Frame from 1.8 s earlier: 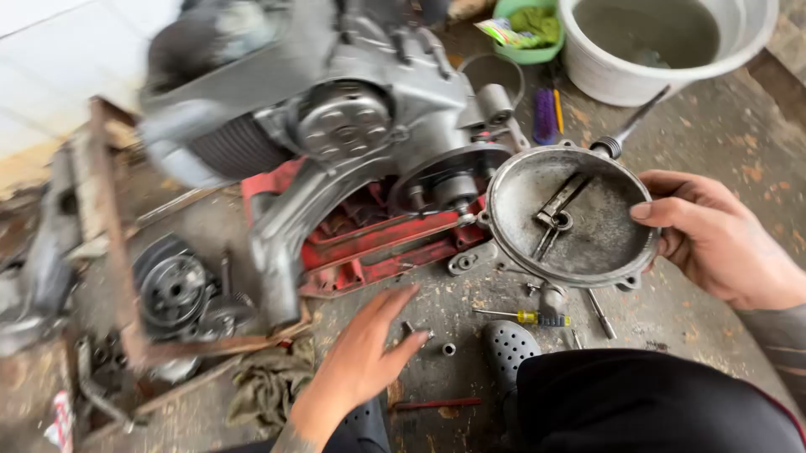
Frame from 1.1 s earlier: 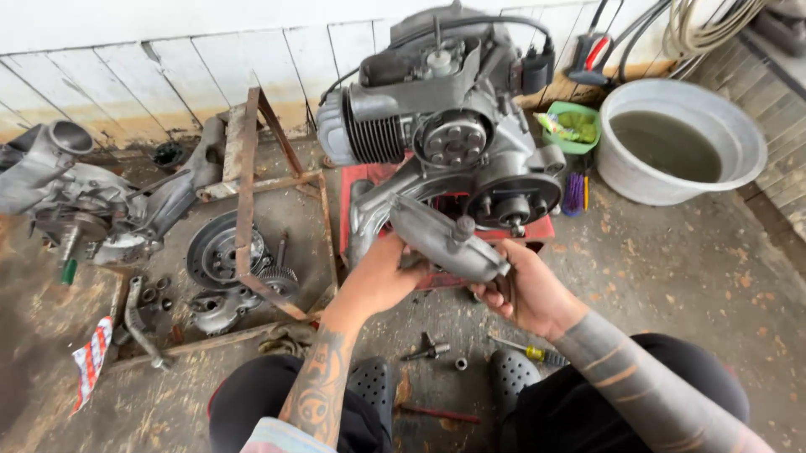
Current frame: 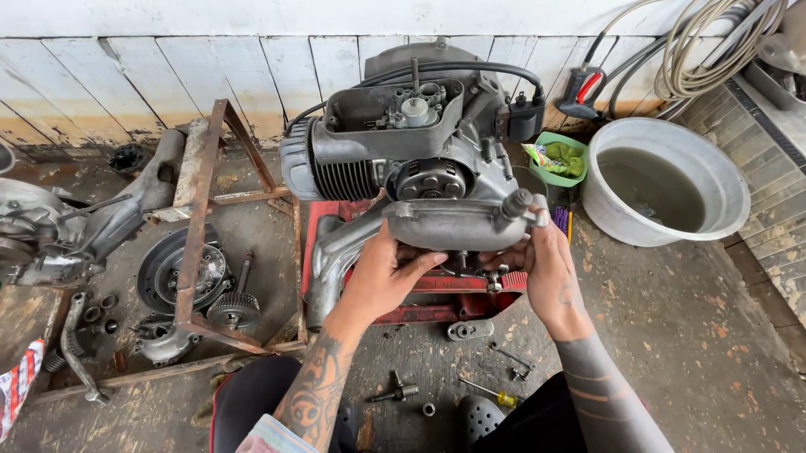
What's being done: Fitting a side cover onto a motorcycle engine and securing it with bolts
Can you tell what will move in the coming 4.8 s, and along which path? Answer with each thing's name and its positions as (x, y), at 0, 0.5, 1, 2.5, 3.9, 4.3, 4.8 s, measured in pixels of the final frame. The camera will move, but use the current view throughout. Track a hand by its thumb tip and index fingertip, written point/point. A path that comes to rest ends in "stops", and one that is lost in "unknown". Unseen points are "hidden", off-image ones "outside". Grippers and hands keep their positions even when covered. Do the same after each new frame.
round grey metal side cover: (460, 223) (442, 200) (439, 200) (435, 195) stops
left hand: (437, 258)/(417, 231) (438, 242)/(416, 230) (436, 246)/(418, 234) (433, 231)/(407, 220) (432, 231)/(407, 221) stops
right hand: (549, 215)/(505, 207) (483, 213)/(494, 199) (465, 214)/(489, 195) (465, 199)/(486, 195) (460, 200)/(487, 194) (458, 205)/(487, 197) (458, 209)/(492, 183)

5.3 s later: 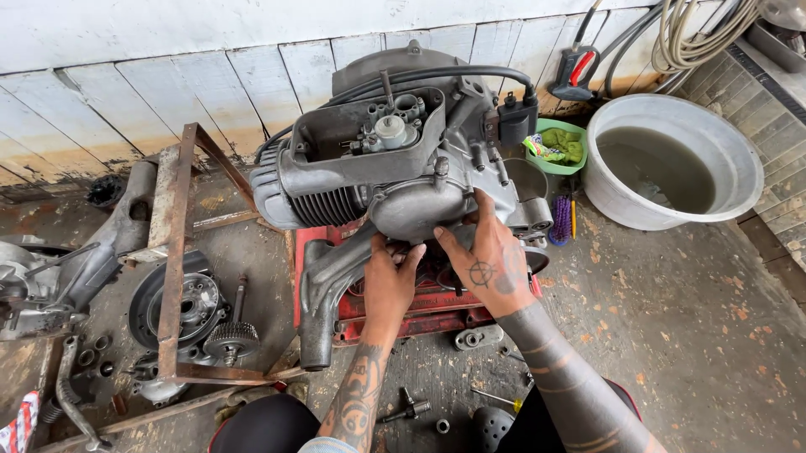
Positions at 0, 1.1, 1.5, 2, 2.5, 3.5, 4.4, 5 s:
left hand: (421, 244)/(390, 237) (413, 244)/(385, 235) (410, 251)/(386, 237) (370, 228)/(357, 211) (379, 226)/(367, 209) (393, 220)/(372, 189) stops
right hand: (441, 235)/(475, 195) (408, 243)/(463, 167) (385, 239)/(457, 162) (388, 239)/(456, 160) (387, 239)/(454, 159) (395, 232)/(454, 161) stops

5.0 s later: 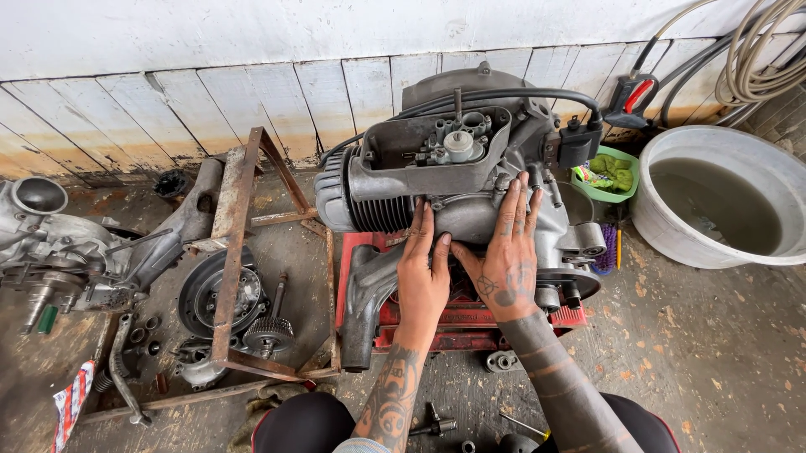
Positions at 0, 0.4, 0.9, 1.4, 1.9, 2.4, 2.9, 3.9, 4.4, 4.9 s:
short dark steel bolt: hidden hidden hidden hidden hidden (558, 392) (565, 390) (665, 246) (527, 227) (526, 214)
left hand: (447, 236)/(430, 202) (453, 235)/(430, 201) (455, 233)/(432, 203) (465, 237)/(425, 203) (465, 236)/(429, 208) (467, 225)/(437, 198) (456, 222)/(430, 195) (463, 231)/(425, 200) stops
right hand: (449, 249)/(515, 182) (452, 249)/(516, 181) (492, 251)/(554, 179) (491, 253)/(546, 187) (685, 262)/(702, 216) (615, 418)/(614, 411) (568, 405)/(574, 387) (665, 265)/(661, 237) (531, 240)/(533, 225) (530, 228)/(533, 218)

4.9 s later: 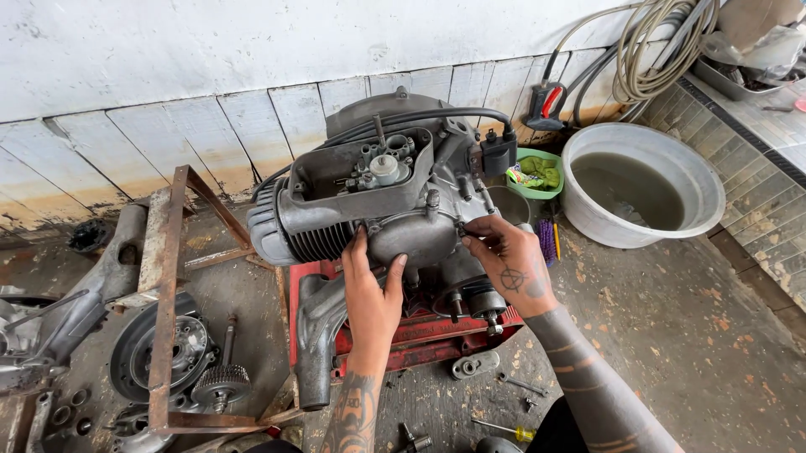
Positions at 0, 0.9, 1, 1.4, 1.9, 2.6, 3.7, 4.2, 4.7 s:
right hand: (467, 239)/(469, 230) (464, 223)/(467, 240) (472, 221)/(467, 246) (462, 220)/(469, 241) (470, 214)/(470, 245) (470, 213)/(470, 246) (466, 214)/(472, 247) (481, 211)/(474, 248) (539, 210)/(532, 231)

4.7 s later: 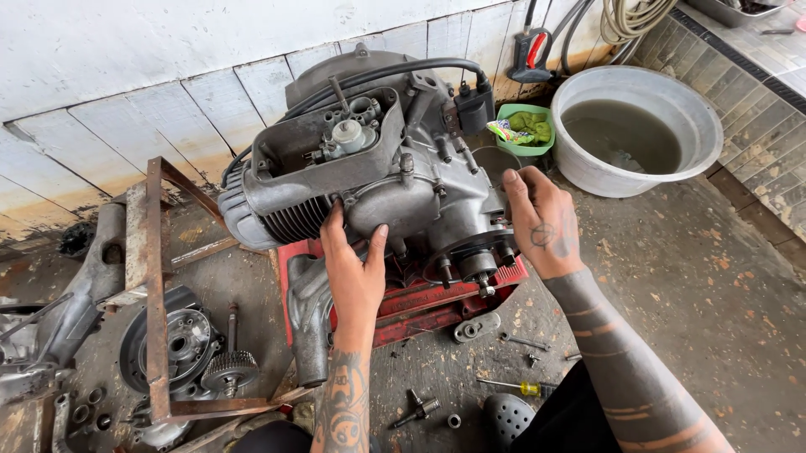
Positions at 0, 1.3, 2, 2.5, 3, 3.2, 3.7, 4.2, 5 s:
round grey metal side cover: (393, 208) (391, 200) (382, 193) (389, 198) (394, 203) (391, 204) (381, 204) (381, 201) (387, 195)
short dark steel bolt: (531, 360) (531, 360) (527, 343) hidden hidden hidden (417, 241) (338, 209) (331, 205)
left hand: (383, 225)/(338, 202) (385, 216)/(346, 197) (376, 218)/(343, 195) (382, 219)/(340, 199) (387, 222)/(346, 200) (384, 226)/(345, 201) (369, 226)/(336, 199) stops
right hand: (512, 172)/(508, 194) (568, 330)/(571, 328) (529, 345)/(536, 340) (523, 347)/(532, 345) (562, 328)/(560, 325) (614, 300)/(602, 291) (425, 256)/(415, 235) (347, 224)/(351, 212) (340, 212)/(340, 208)

